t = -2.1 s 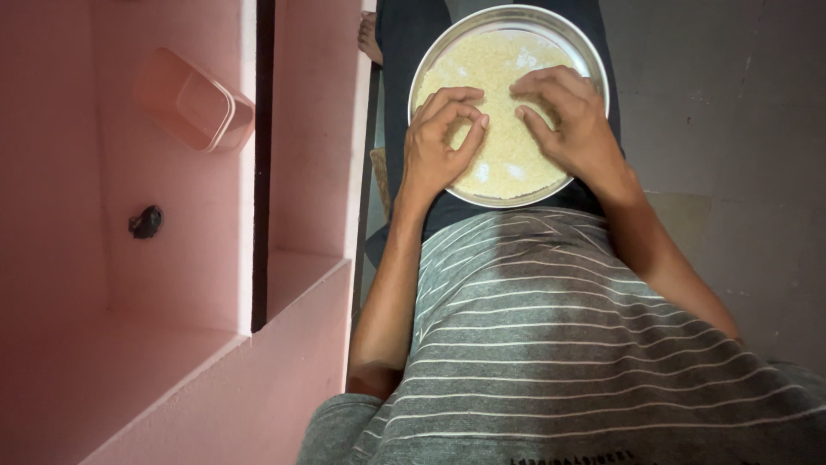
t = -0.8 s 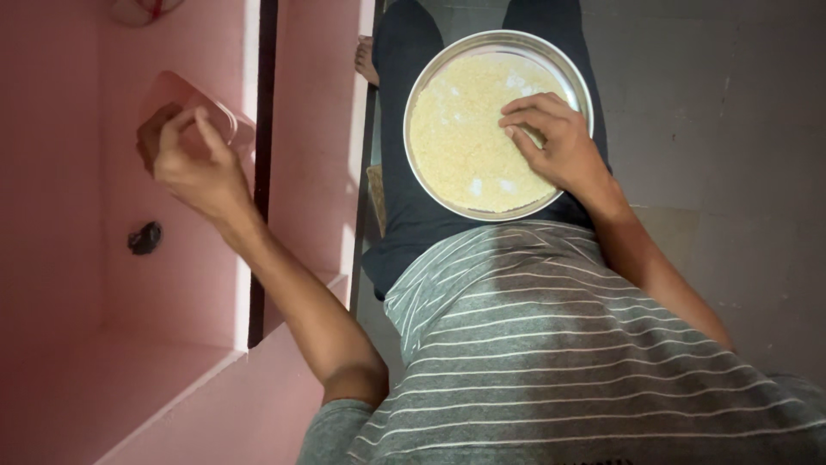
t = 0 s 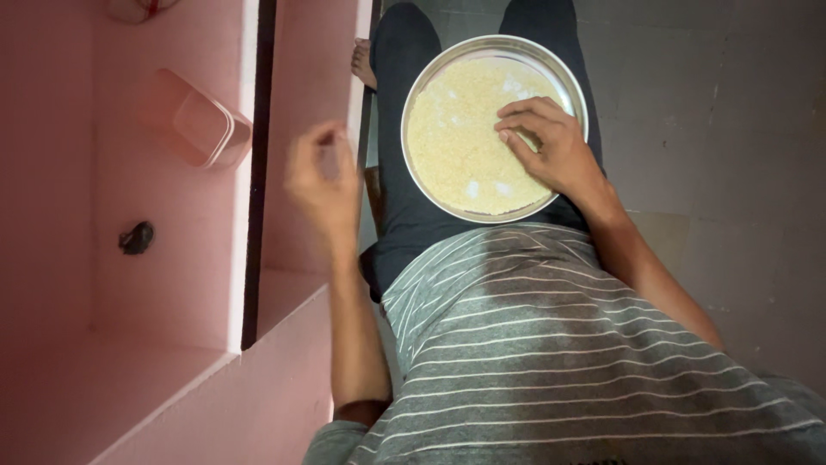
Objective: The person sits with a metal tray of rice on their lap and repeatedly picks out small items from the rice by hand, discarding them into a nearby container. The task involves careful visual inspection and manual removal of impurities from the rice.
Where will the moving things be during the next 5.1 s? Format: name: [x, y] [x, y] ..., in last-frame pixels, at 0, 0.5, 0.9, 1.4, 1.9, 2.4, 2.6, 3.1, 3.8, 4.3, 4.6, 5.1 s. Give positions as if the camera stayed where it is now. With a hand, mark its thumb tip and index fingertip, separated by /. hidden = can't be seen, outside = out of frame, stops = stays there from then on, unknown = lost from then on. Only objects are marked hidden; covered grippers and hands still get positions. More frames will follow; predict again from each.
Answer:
left hand: [342, 136]/[336, 126] [475, 194]/[452, 126] [481, 170]/[476, 139] [479, 164]/[477, 143] [487, 166]/[484, 148] [489, 166]/[488, 157] [483, 160]/[482, 151] [467, 145]/[466, 130] [441, 146]/[460, 122] stops
right hand: [502, 135]/[500, 126] [502, 136]/[497, 125] [502, 136]/[498, 122] [491, 196]/[488, 132] [510, 157]/[498, 139] [521, 174]/[518, 131] [522, 184]/[520, 128] [499, 176]/[480, 149] [500, 143]/[494, 135] [477, 169]/[470, 160] stops

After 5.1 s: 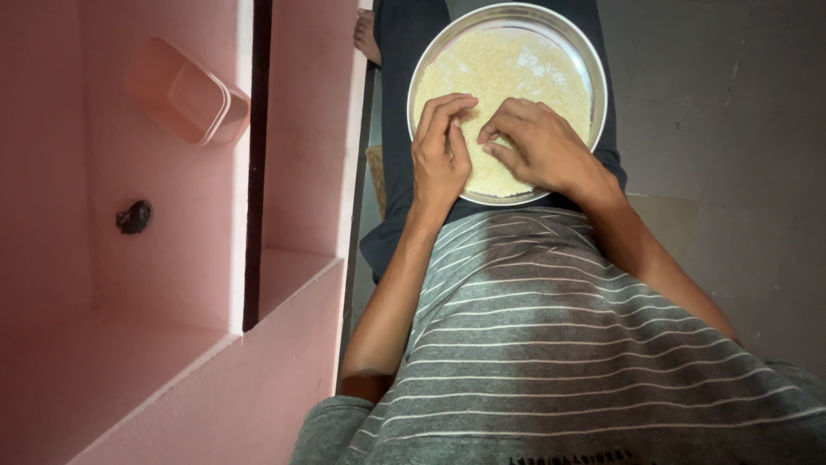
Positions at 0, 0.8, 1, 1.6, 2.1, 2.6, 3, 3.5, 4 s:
left hand: [454, 121]/[470, 100] [466, 120]/[476, 104] [478, 123]/[480, 108] [497, 137]/[497, 124] [493, 134]/[486, 128] [497, 138]/[494, 131] [501, 146]/[500, 135] [489, 132]/[491, 125] [503, 149]/[500, 136]
right hand: [486, 150]/[486, 137] [494, 142]/[489, 133] [496, 138]/[491, 131] [505, 131]/[504, 128] [503, 128]/[506, 120] [511, 123]/[520, 115] [515, 117]/[519, 110] [513, 117]/[525, 114] [513, 122]/[516, 108]

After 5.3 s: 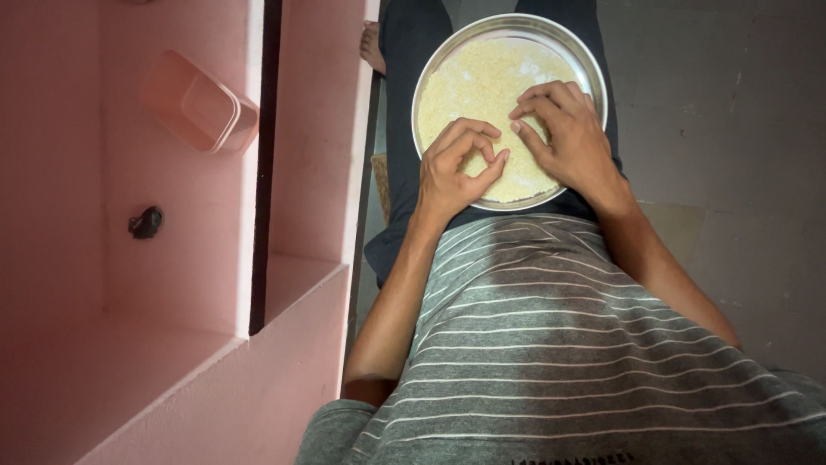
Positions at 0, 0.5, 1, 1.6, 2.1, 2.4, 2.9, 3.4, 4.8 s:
left hand: [504, 156]/[485, 159] [504, 156]/[486, 159] [504, 156]/[486, 159] [506, 157]/[486, 160] [505, 157]/[485, 160] [504, 155]/[486, 160] [504, 153]/[483, 160] [509, 158]/[490, 158] [493, 147]/[503, 131]

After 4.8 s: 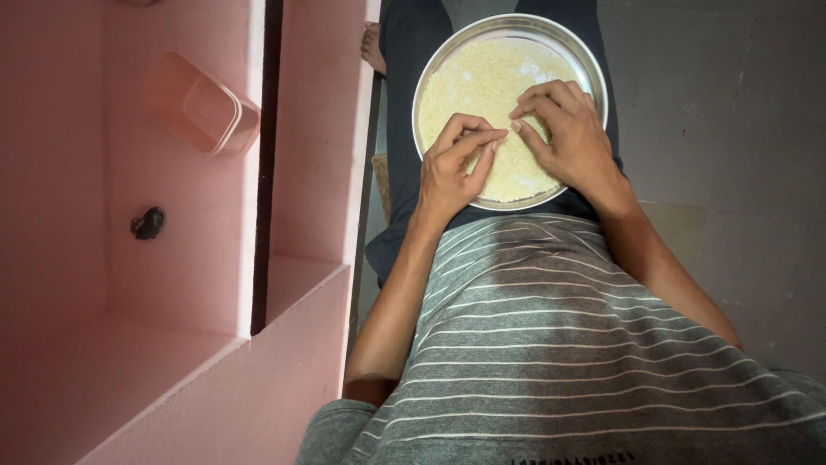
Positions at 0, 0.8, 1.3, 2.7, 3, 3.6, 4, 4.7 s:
left hand: [493, 147]/[503, 131] [491, 143]/[501, 131] [491, 142]/[501, 131] [280, 104]/[273, 92] [187, 112]/[179, 101] [240, 104]/[230, 92] [436, 150]/[414, 102] [478, 191]/[462, 118]
right hand: [514, 127]/[518, 117] [514, 127]/[518, 117] [515, 127]/[519, 117] [519, 126]/[521, 116] [519, 126]/[521, 117] [522, 129]/[520, 117] [535, 122]/[537, 105] [516, 196]/[516, 107]

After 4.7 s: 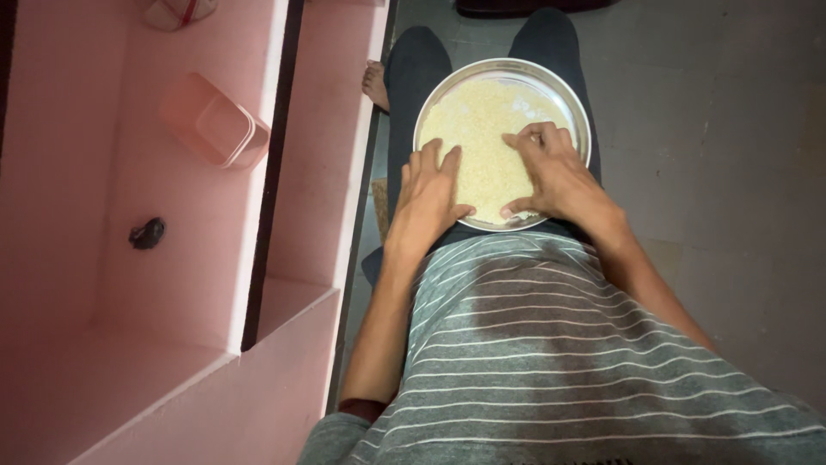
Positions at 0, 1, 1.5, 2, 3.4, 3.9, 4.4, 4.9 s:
left hand: [469, 214]/[456, 146] [479, 178]/[484, 162] [482, 176]/[480, 166] [511, 201]/[501, 152] [505, 184]/[493, 147] stops
right hand: [505, 219]/[505, 138] [519, 162]/[500, 150] [524, 159]/[530, 143] [521, 209]/[516, 148] [533, 190]/[531, 170] stops

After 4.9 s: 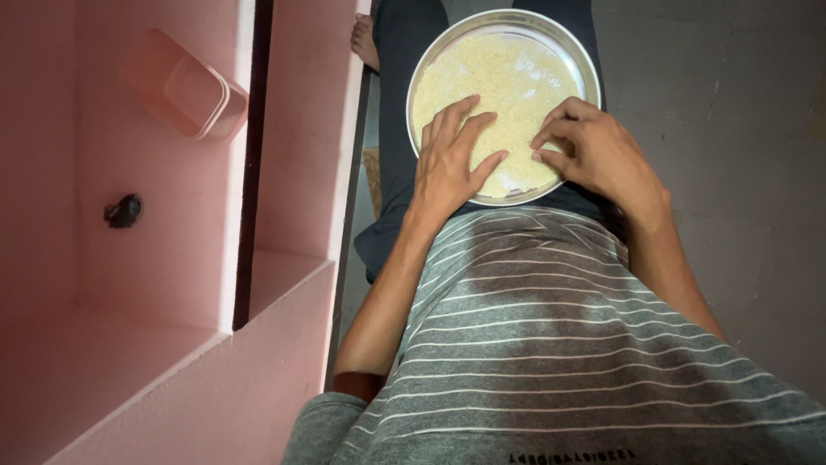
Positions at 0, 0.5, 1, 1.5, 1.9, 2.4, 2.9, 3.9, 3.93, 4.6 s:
left hand: [503, 157]/[492, 116] [503, 156]/[491, 116] [502, 155]/[493, 117] [501, 152]/[499, 125] [502, 152]/[507, 136] [504, 155]/[503, 142] [499, 147]/[494, 140] [504, 153]/[502, 140] [504, 154]/[503, 141] [503, 158]/[499, 148]
right hand: [535, 157]/[537, 143] [540, 153]/[537, 141] [534, 153]/[531, 139] [519, 142]/[519, 128] [511, 142]/[515, 135] [510, 145]/[509, 142] [511, 142]/[508, 136] [498, 163]/[505, 129] [495, 169]/[503, 128] [501, 167]/[500, 147]

